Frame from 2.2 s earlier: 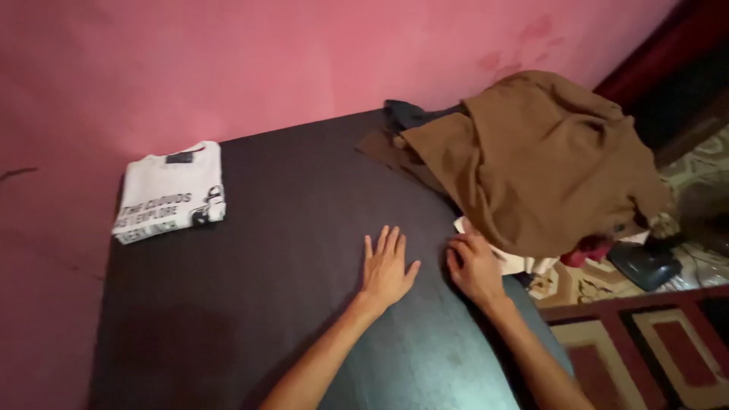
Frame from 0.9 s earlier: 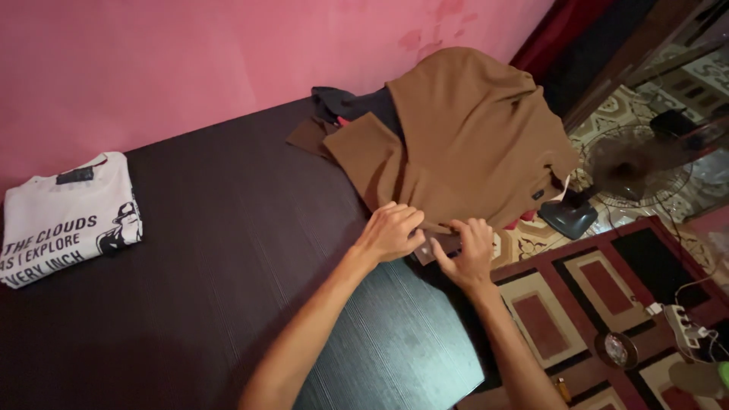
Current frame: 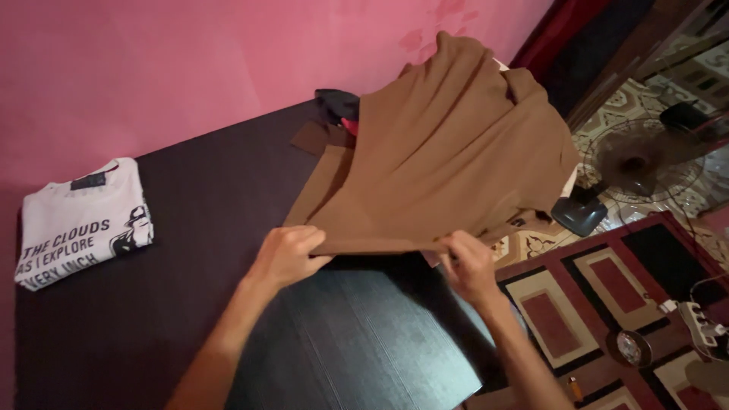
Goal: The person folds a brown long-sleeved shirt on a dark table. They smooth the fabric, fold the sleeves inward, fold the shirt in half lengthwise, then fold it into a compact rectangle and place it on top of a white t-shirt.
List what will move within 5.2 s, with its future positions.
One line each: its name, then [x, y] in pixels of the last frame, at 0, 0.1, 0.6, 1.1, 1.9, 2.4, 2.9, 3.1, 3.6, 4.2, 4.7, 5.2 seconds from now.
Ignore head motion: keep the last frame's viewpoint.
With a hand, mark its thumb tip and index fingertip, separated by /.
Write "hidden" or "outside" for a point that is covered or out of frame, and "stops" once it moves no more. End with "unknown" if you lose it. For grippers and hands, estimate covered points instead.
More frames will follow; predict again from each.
brown long-sleeved shirt: [444, 165] [437, 172] [397, 194] [369, 219] [290, 312] [282, 317] [273, 305] [254, 293] [242, 330] [238, 340] [222, 324] [224, 310]
left hand: [325, 257]/[316, 248] [311, 268]/[298, 256] [247, 303]/[229, 296] [195, 332]/[178, 312] [219, 365]/[203, 366] outside/[330, 388] [272, 376]/[235, 386] [232, 357]/[186, 366] [210, 303]/[171, 309] outside/[236, 393] [237, 397]/[254, 369] [194, 254]/[184, 249]
right hand: [440, 247]/[439, 245] [415, 259]/[417, 260] [432, 270]/[415, 251] [378, 328]/[356, 307] outside [336, 246]/[325, 227] [343, 241]/[339, 228] [342, 251]/[338, 232] [318, 378]/[310, 370] [304, 340]/[301, 326] [291, 290]/[284, 283] [293, 287]/[289, 269]

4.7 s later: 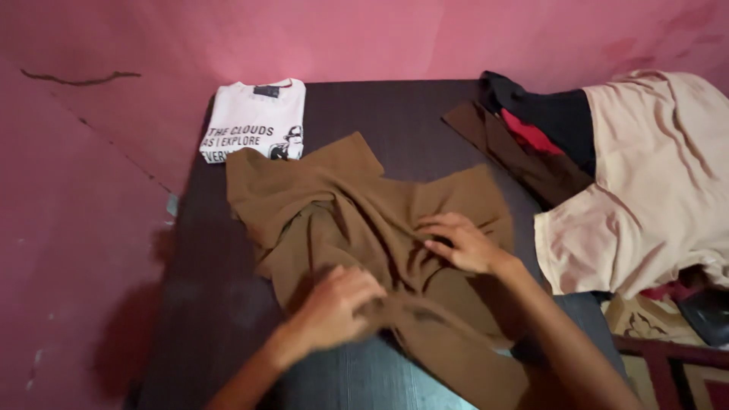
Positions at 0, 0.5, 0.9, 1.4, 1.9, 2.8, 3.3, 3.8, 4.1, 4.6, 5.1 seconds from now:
brown long-sleeved shirt: [370, 245] [372, 234] [367, 233] [361, 243] [376, 249] [326, 220] [366, 245] [378, 244] [371, 240] [389, 246] [389, 244]
left hand: [360, 310]/[383, 296] [360, 174]/[350, 167] [307, 210]/[319, 179] [247, 243]/[262, 211] [213, 217]/[225, 189] outside [344, 169]/[351, 155] [279, 264]/[253, 242] [286, 263]/[257, 242] [259, 251]/[252, 244] [252, 227]/[250, 213]
right hand: [426, 243]/[418, 235] [446, 243]/[438, 224] [383, 257]/[396, 188] [373, 253]/[360, 226] [456, 218]/[431, 206] [417, 275]/[406, 263] [483, 274]/[477, 276] [508, 261]/[536, 243] [476, 221]/[486, 209] [528, 234]/[539, 230] [461, 242]/[467, 217]

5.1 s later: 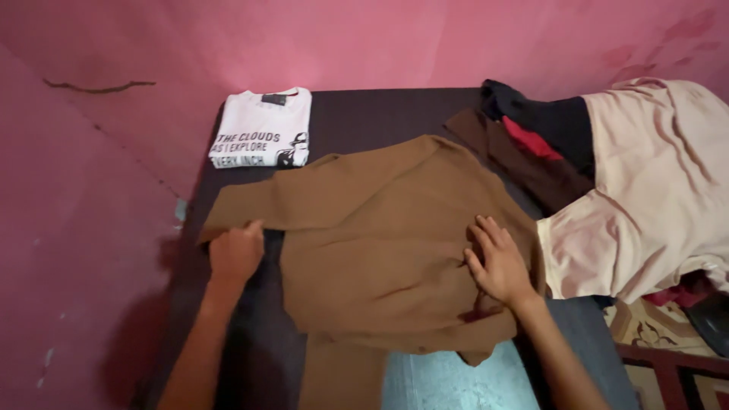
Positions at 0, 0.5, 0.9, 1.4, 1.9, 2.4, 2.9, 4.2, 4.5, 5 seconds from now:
brown long-sleeved shirt: [393, 251] [398, 249] [405, 246] [397, 247] [417, 240] [418, 227] [413, 232] [384, 251] [384, 260] [379, 249]
left hand: [258, 231]/[256, 217] [325, 86]/[330, 82] [365, 91]/[368, 53] [262, 241]/[246, 232] [340, 235]/[333, 212] [330, 235]/[342, 226] [338, 239]/[334, 217] [310, 324]/[303, 329] [285, 296]/[282, 310] [290, 216]/[269, 203]
right hand: [465, 251]/[472, 226] [462, 257]/[467, 229] [464, 258]/[470, 231] [462, 255]/[468, 228] [390, 333]/[381, 284] [476, 279]/[464, 255] [469, 251]/[467, 234] [483, 243]/[503, 241] [486, 239]/[509, 242] [420, 215]/[425, 191]

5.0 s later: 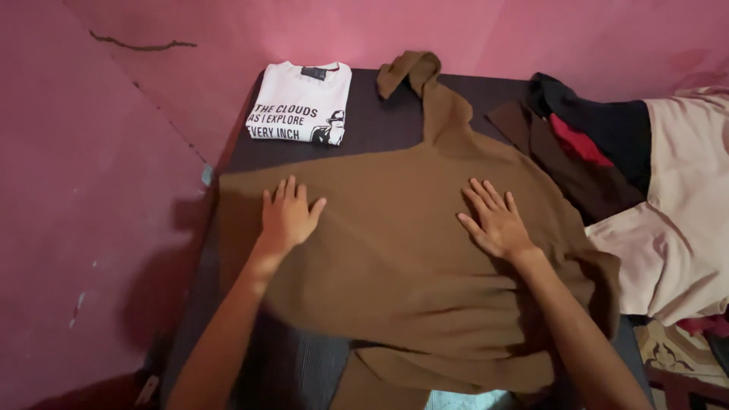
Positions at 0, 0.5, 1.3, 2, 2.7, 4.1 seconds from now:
brown long-sleeved shirt: [410, 245] [409, 232] [414, 231] [415, 231] [419, 228] [413, 231]
left hand: [323, 201]/[302, 185] [296, 167]/[287, 151] [264, 224]/[247, 211] [258, 256]/[236, 210] [253, 182]/[226, 168] [251, 256]/[242, 245]
right hand: [458, 216]/[465, 190] [458, 202]/[472, 178] [457, 256]/[459, 231] [457, 250]/[463, 225] [459, 237]/[466, 214] [462, 230]/[470, 207]

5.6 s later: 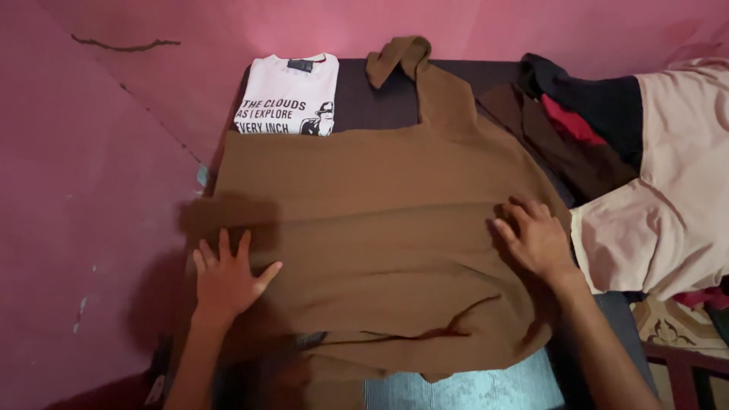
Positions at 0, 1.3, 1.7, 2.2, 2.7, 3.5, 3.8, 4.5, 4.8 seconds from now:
brown long-sleeved shirt: [382, 239] [390, 219] [393, 226] [402, 212] [413, 210] [396, 251] [397, 240] [400, 230] [390, 238]
left hand: [281, 266]/[246, 234] [385, 62]/[375, 76] [377, 79]/[370, 81] outside outside [406, 174]/[419, 168] [427, 152]/[442, 128] [407, 127]/[405, 101] [298, 129]/[300, 112]
right hand: [495, 223]/[503, 207] [515, 172]/[514, 160] [517, 149]/[521, 162] [514, 157]/[525, 143] [517, 154]/[524, 142] [525, 154]/[537, 140] [518, 152]/[515, 138] [514, 133]/[536, 111] [509, 133]/[517, 124]

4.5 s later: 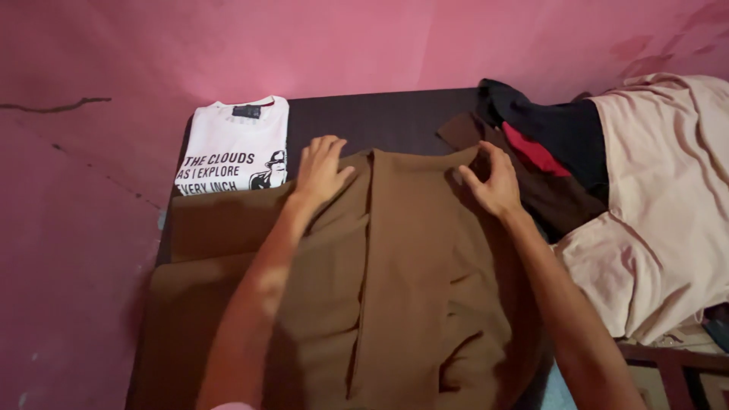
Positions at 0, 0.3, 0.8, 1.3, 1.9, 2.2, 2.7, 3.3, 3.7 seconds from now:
brown long-sleeved shirt: [353, 285] [349, 286] [352, 285] [347, 259] [342, 252] [345, 263] [340, 286] [352, 299] [361, 326]
left hand: [350, 170]/[344, 143] [226, 191]/[224, 173] [187, 204]/[181, 208] [166, 131]/[166, 126] [341, 245]/[333, 218] [328, 307]/[317, 274] outside/[317, 370] outside outside
right hand: [461, 169]/[482, 142] [461, 162]/[467, 153] [483, 160]/[486, 150] [501, 126]/[504, 118] [456, 208]/[462, 189] [461, 270]/[465, 247] [460, 338]/[466, 306] [494, 335]/[486, 302] outside

